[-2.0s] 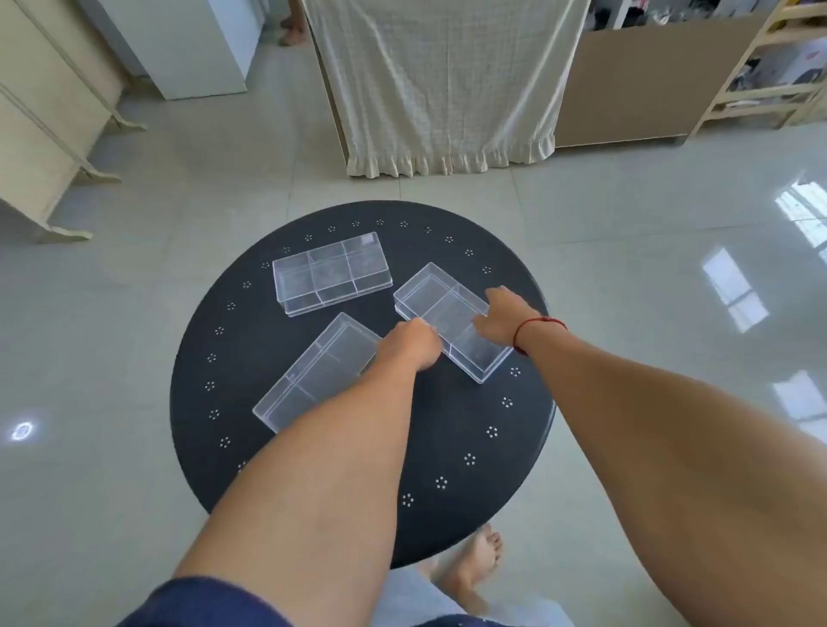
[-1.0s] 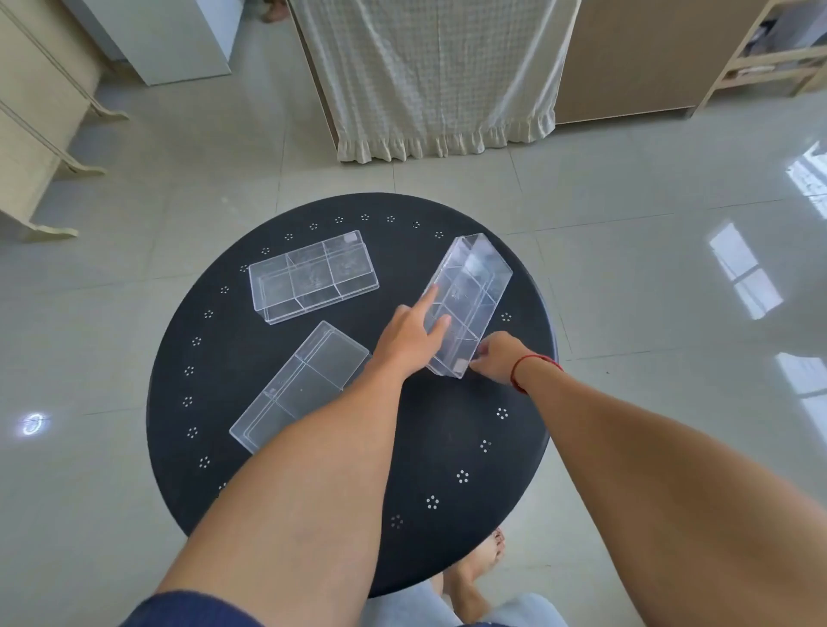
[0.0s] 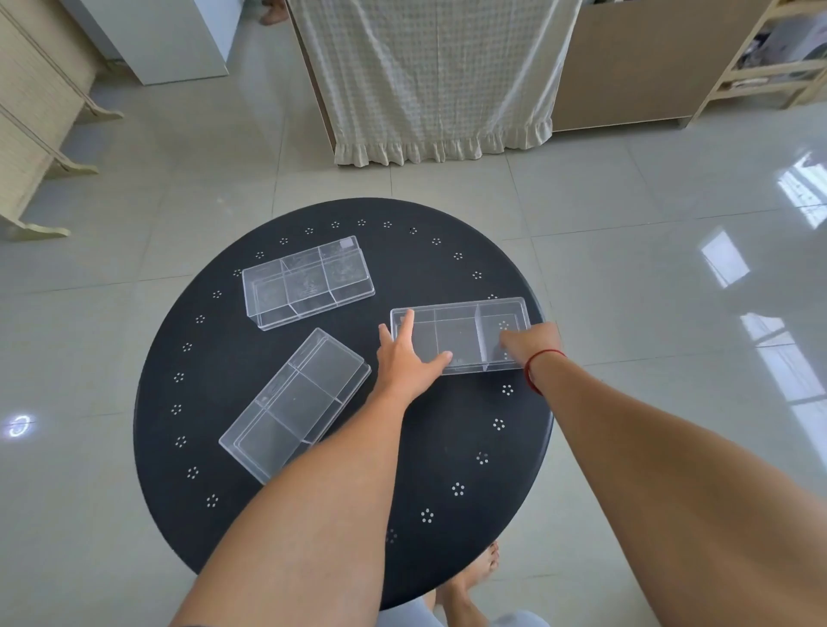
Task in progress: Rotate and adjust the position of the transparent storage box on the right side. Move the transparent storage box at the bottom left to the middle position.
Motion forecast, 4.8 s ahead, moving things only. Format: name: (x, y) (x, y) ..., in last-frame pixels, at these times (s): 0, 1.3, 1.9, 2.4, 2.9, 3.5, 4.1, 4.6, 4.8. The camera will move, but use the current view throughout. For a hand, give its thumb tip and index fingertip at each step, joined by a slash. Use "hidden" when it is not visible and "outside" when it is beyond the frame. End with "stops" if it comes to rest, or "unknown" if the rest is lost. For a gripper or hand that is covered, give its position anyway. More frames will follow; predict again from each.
clear plastic storage box with three compartments: (461, 336) (450, 366) stops
clear plastic storage box with three compartments: (295, 405) (294, 397) (276, 376) (265, 363) (271, 373) (291, 405) (307, 430) (312, 440) (312, 440)
left hand: (448, 351)/(409, 310) (292, 394)/(249, 386) (245, 361)/(191, 360) (207, 328)/(188, 349) (211, 347)/(198, 366) (257, 415)/(232, 394) (272, 449)/(266, 410) (264, 346)/(248, 323) (262, 307)/(228, 287)
right hand: (506, 339)/(522, 339) (332, 368)/(333, 338) (315, 347)/(334, 327) (301, 315)/(345, 304) (298, 333)/(328, 336) (313, 416)/(341, 366) (328, 448)/(326, 401) (315, 348)/(331, 312) (324, 305)/(350, 274)

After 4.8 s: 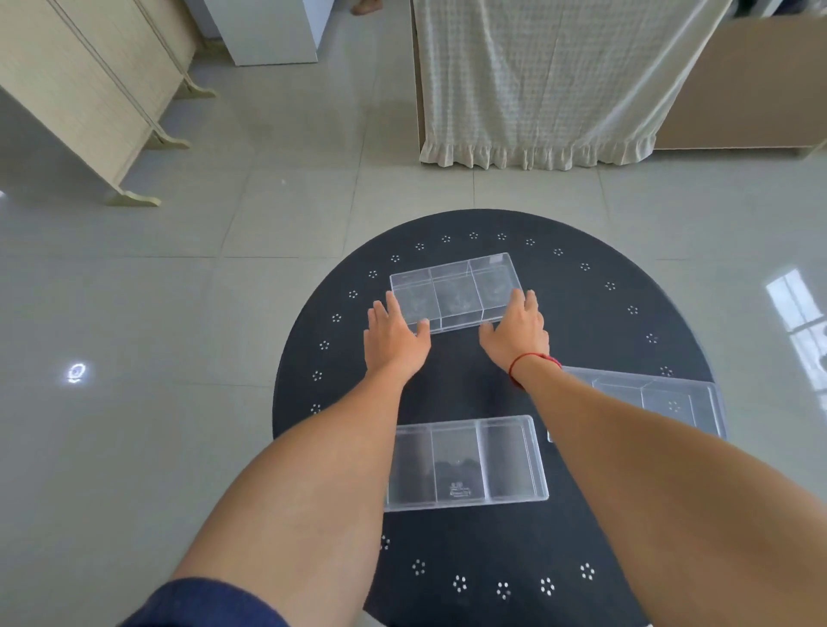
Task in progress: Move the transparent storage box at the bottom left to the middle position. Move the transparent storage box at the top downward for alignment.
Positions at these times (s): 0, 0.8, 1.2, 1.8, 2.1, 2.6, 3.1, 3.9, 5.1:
clear plastic storage box with three compartments: (456, 292) (472, 339) (483, 309) (501, 313) (494, 316) (480, 313) (418, 299) (381, 279) (374, 276)
left hand: (421, 318)/(384, 292) (421, 315)/(404, 322) (432, 284)/(408, 274) (465, 309)/(454, 310) (471, 325)/(442, 304) (473, 320)/(456, 288) (407, 302)/(393, 272) (366, 281)/(352, 259) (622, 397)/(598, 367)
right hand: (489, 325)/(513, 294) (498, 344)/(543, 320) (522, 262)/(555, 276) (553, 312)/(551, 315) (557, 322)/(558, 323) (503, 327)/(521, 289) (437, 309)/(448, 271) (389, 288)/(402, 258) (642, 414)/(656, 380)

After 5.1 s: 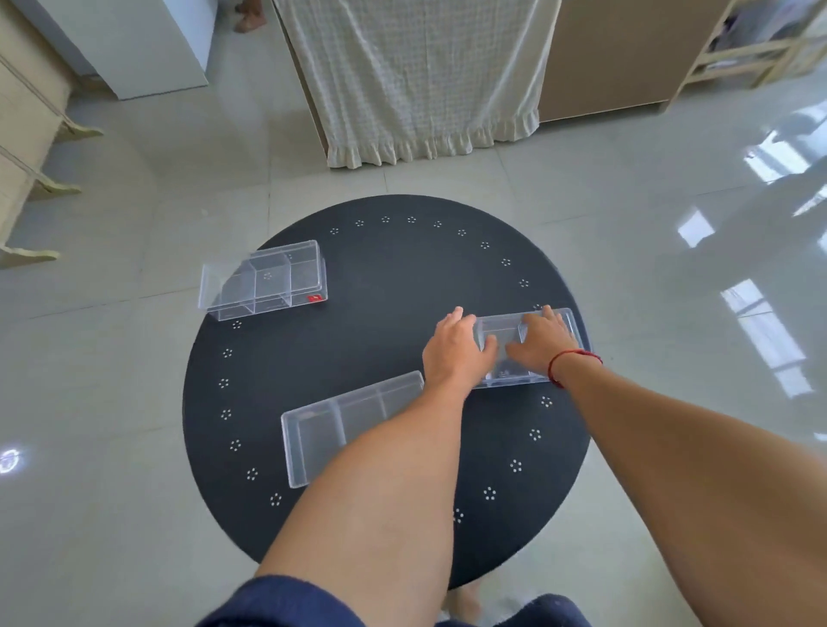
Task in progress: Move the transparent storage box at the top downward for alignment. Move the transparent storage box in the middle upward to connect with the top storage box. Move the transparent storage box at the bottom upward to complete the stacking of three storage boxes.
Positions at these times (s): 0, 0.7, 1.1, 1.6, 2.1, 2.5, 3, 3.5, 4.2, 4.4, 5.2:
clear plastic storage box with three compartments: (517, 348) (423, 319) (327, 338) (260, 345) (263, 334) (264, 330) stops
clear plastic storage box with three compartments: (355, 424) (355, 424) (355, 424) (355, 424) (355, 424) (355, 424) (355, 424) (355, 424) (337, 436) (302, 441) (262, 402)
left hand: (489, 335)/(471, 316) (405, 324)/(386, 300) (315, 347)/(289, 321) (255, 356)/(221, 327) (253, 343)/(222, 316) (253, 338)/(223, 313) (249, 330)/(219, 307) (291, 379)/(267, 357) (326, 452)/(288, 418) (287, 456)/(252, 423) (243, 408)/(213, 380)
right hand: (512, 347)/(523, 316) (446, 329)/(436, 291) (349, 348)/(342, 308) (279, 355)/(281, 315) (270, 345)/(281, 306) (269, 341)/(281, 304) (269, 339)/(281, 302) (324, 391)/(339, 349) (358, 452)/(360, 393) (320, 457)/(323, 398) (272, 417)/(285, 366)

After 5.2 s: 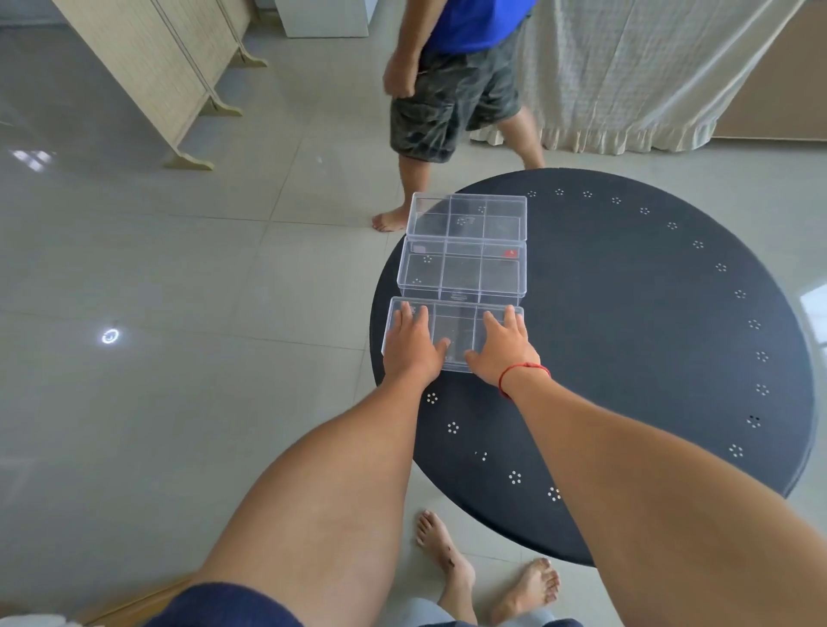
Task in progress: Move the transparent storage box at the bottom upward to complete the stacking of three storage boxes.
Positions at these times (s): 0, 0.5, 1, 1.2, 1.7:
left hand: (444, 335)/(417, 302) (446, 325)/(422, 293) (448, 323)/(423, 291) (448, 322)/(424, 290) (479, 300)/(454, 275)
right hand: (472, 350)/(488, 307) (473, 339)/(491, 298) (474, 337)/(492, 296) (473, 336)/(491, 297) (506, 318)/(524, 287)

